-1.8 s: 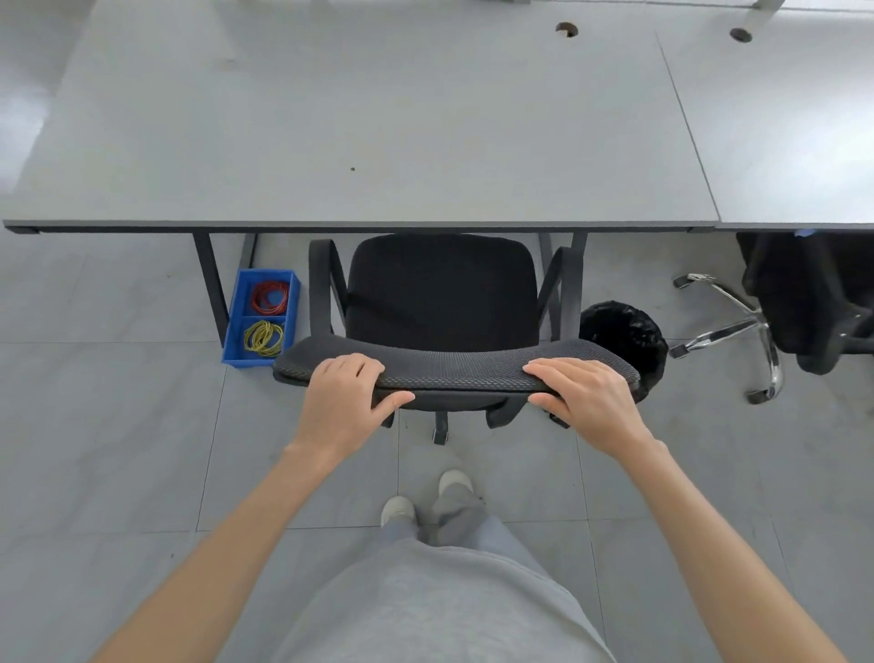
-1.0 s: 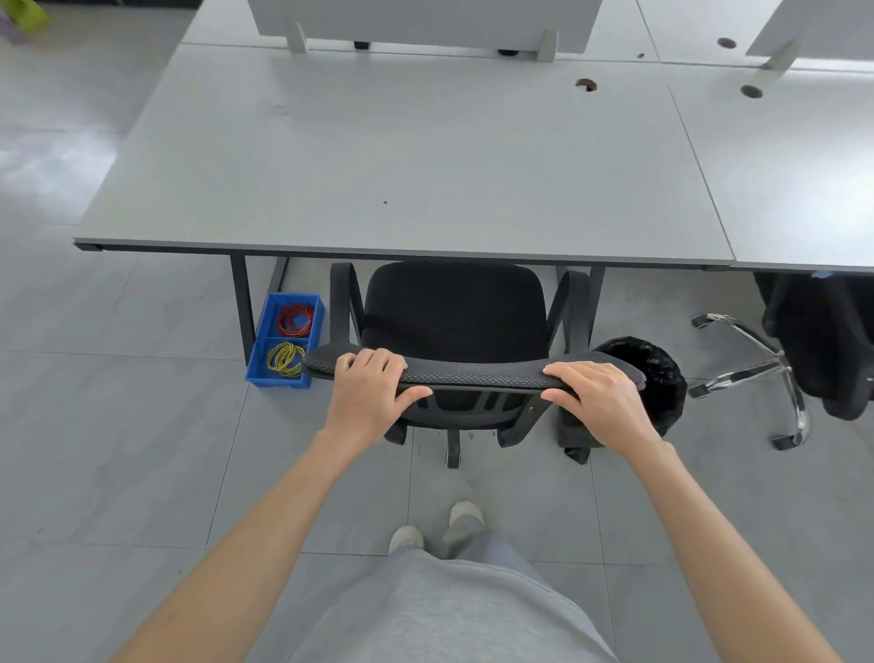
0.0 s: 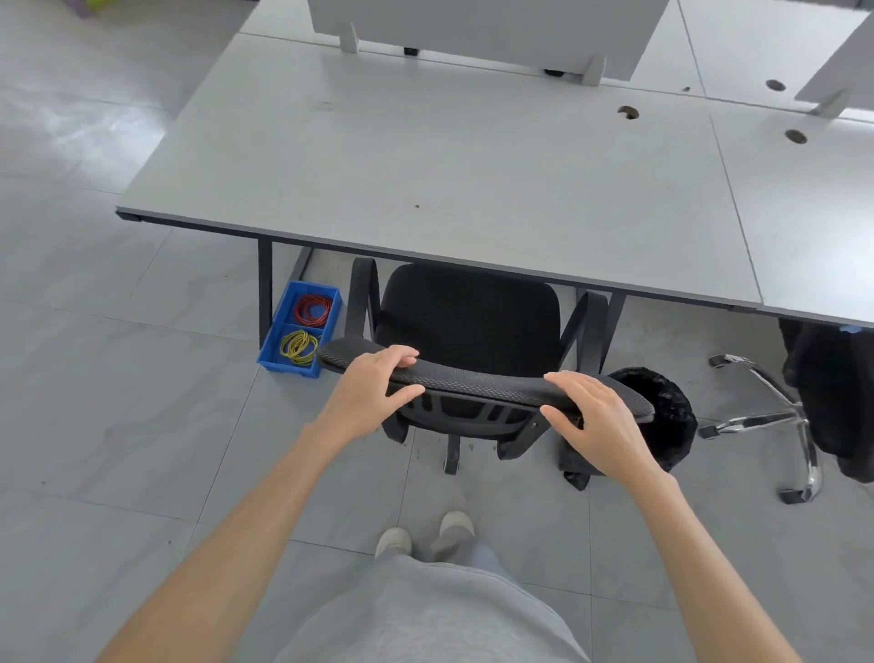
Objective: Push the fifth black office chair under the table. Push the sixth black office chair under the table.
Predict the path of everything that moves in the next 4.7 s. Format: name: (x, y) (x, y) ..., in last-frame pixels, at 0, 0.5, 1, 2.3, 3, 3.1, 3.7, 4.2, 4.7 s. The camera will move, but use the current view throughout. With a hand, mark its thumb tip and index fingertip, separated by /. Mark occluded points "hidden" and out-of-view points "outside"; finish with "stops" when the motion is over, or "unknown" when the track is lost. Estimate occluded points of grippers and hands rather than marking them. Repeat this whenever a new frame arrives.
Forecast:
black mesh-back office chair: (467, 366) (506, 350) (506, 350) hidden hidden hidden hidden hidden hidden
left hand: (423, 382)/(416, 355) (152, 573)/(169, 551) outside outside outside outside outside outside outside
right hand: (544, 404)/(545, 375) (298, 467)/(271, 464) (158, 353)/(134, 349) (78, 7)/outside outside outside outside outside outside

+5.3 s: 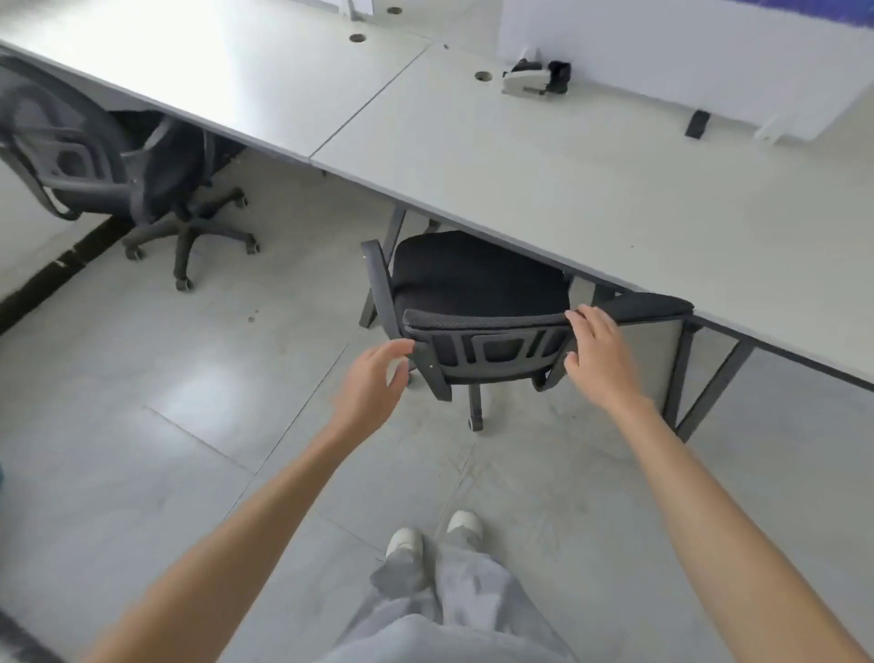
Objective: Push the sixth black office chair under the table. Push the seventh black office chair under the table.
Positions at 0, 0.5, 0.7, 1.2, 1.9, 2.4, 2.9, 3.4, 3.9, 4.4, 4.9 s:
black mesh-back office chair: (485, 317) (492, 325) (498, 342) (516, 360) (524, 364) (524, 364) (539, 364) stops
left hand: (401, 363)/(410, 347) (467, 342)/(460, 335) (462, 367)/(454, 358) (433, 356)/(432, 344) (459, 366)/(463, 352) (463, 374)/(468, 359) (350, 411)/(364, 400) (146, 437)/(157, 418) outside outside outside
right hand: (577, 352)/(575, 315) (607, 353)/(605, 334) (609, 397)/(608, 379) (566, 440)/(575, 419) (623, 441)/(622, 428) (629, 440)/(626, 430) (483, 425)/(471, 402) (335, 409)/(320, 404) (70, 265)/(46, 265) outside outside

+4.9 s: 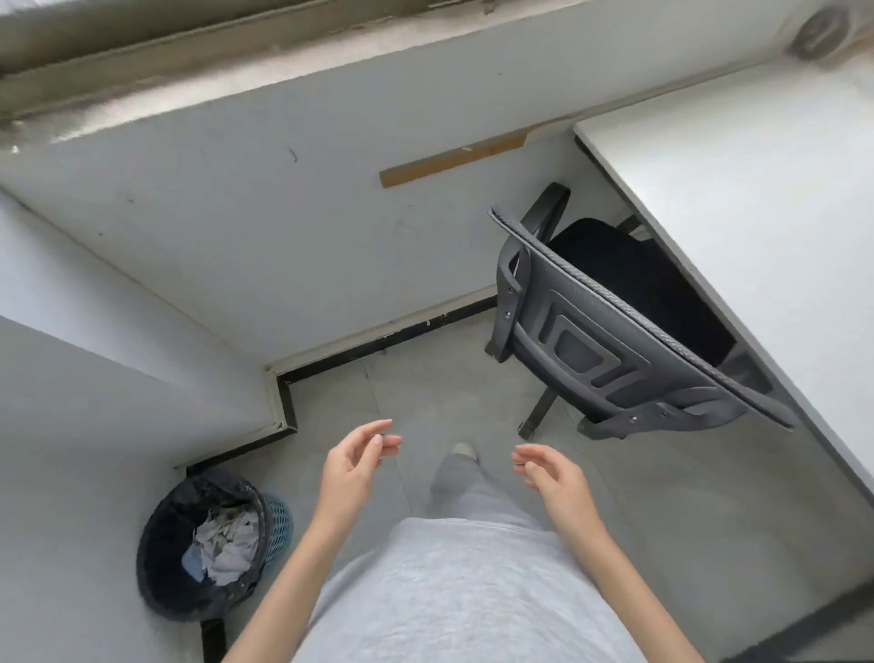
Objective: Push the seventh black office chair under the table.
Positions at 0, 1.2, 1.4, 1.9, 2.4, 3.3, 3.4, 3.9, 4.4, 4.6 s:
black mesh-back office chair: (621, 328) (588, 348) (595, 377) (614, 424) (634, 438) (638, 445) (637, 445) (642, 460) (687, 481) (666, 473)
left hand: (379, 439)/(396, 427) (528, 290)/(527, 284) (527, 316)/(527, 307) (556, 346)/(554, 340) (582, 384)/(585, 374) (581, 388)/(579, 378) (575, 390)/(571, 377) (616, 413)/(614, 410) (675, 399)/(686, 398) (640, 388)/(647, 393)
right hand: (528, 466)/(513, 452) (628, 384)/(652, 402) (621, 424)/(643, 444) (640, 523)/(665, 538) (690, 574)/(712, 578) (679, 569)/(707, 581) (654, 565)/(705, 573) (725, 645)/(741, 591) (796, 619)/(794, 590) (730, 615)/(742, 591)

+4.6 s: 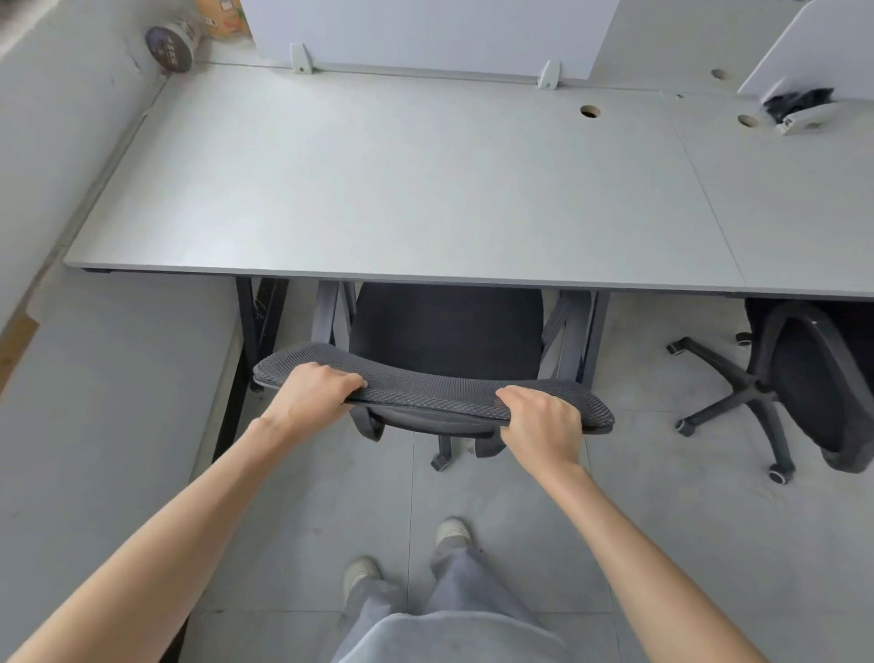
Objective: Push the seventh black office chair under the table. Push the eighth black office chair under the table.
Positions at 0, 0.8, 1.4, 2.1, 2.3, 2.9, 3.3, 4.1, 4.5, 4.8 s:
black mesh-back office chair: (444, 376) (417, 349) (409, 390) (436, 355) (431, 360) (408, 332) stops
left hand: (347, 397)/(356, 390) (371, 366)/(362, 369) (264, 410)/(267, 413) (342, 302)/(344, 309) (346, 297)/(349, 303) (434, 291)/(445, 294) (607, 435)/(633, 446) outside outside outside
right hand: (520, 440)/(509, 423) (512, 334)/(497, 319) (466, 445)/(450, 426) (502, 316)/(490, 310) (501, 325)/(488, 307) (543, 320)/(542, 306) (615, 591)/(621, 569) outside outside outside

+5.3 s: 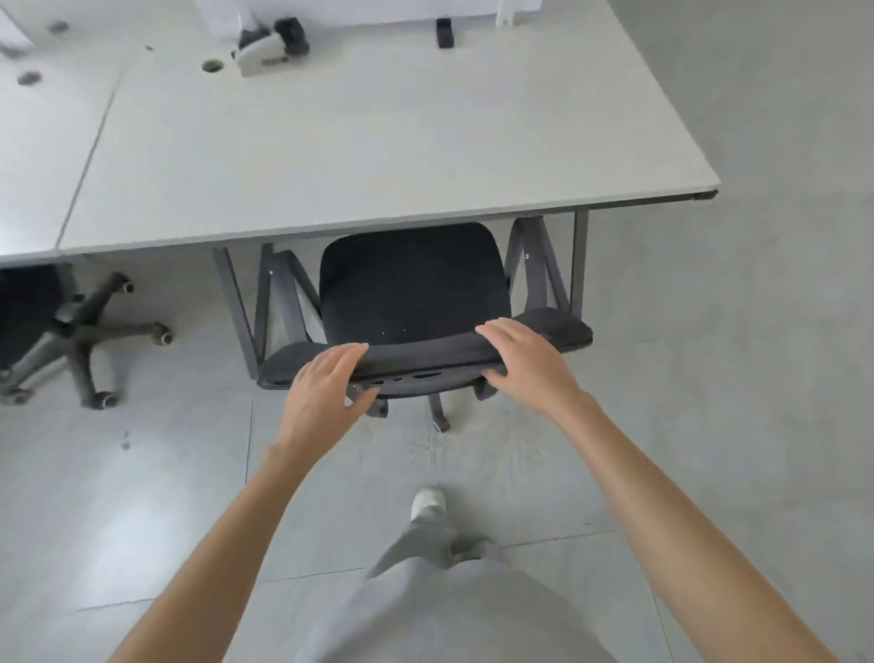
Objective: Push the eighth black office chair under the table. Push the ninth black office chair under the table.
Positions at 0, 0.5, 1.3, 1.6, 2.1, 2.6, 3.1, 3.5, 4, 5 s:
black mesh-back office chair: (421, 335) (434, 336) (462, 303) (456, 314) (425, 345) (415, 318) (395, 295) (390, 296) (373, 324) (373, 324)
left hand: (369, 389)/(363, 355) (367, 393)/(381, 376) (396, 296)/(404, 296) (405, 326)/(408, 331) (362, 394)/(370, 404) (319, 328)/(328, 327) (303, 251)/(318, 245) (301, 251)/(315, 243) (392, 246)/(406, 237) (766, 218)/(790, 215)
right hand: (487, 366)/(481, 328) (534, 337)/(523, 329) (550, 300)/(538, 291) (556, 314)/(541, 295) (536, 350)/(520, 341) (487, 320)/(476, 312) (458, 273)/(446, 256) (442, 271)/(438, 249) (506, 249)/(501, 235) outside

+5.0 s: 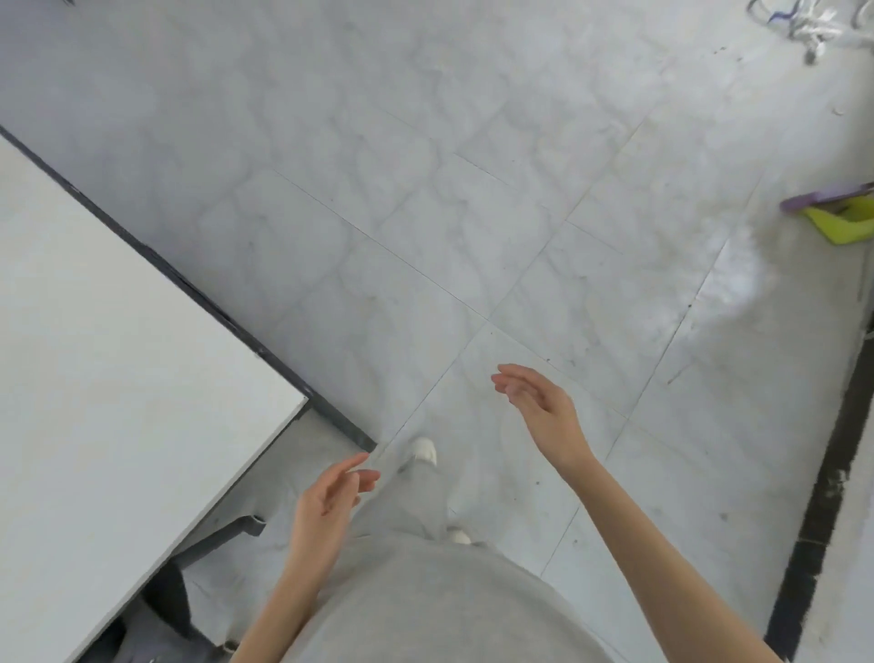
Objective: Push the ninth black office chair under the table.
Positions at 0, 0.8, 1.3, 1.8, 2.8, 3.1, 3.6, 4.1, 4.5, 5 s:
left hand: (355, 475)/(374, 459) (282, 73)/(288, 53) (150, 14)/(149, 5) outside outside outside outside outside outside outside
right hand: (509, 389)/(495, 371) (386, 72)/(374, 64) outside outside outside outside outside outside outside outside

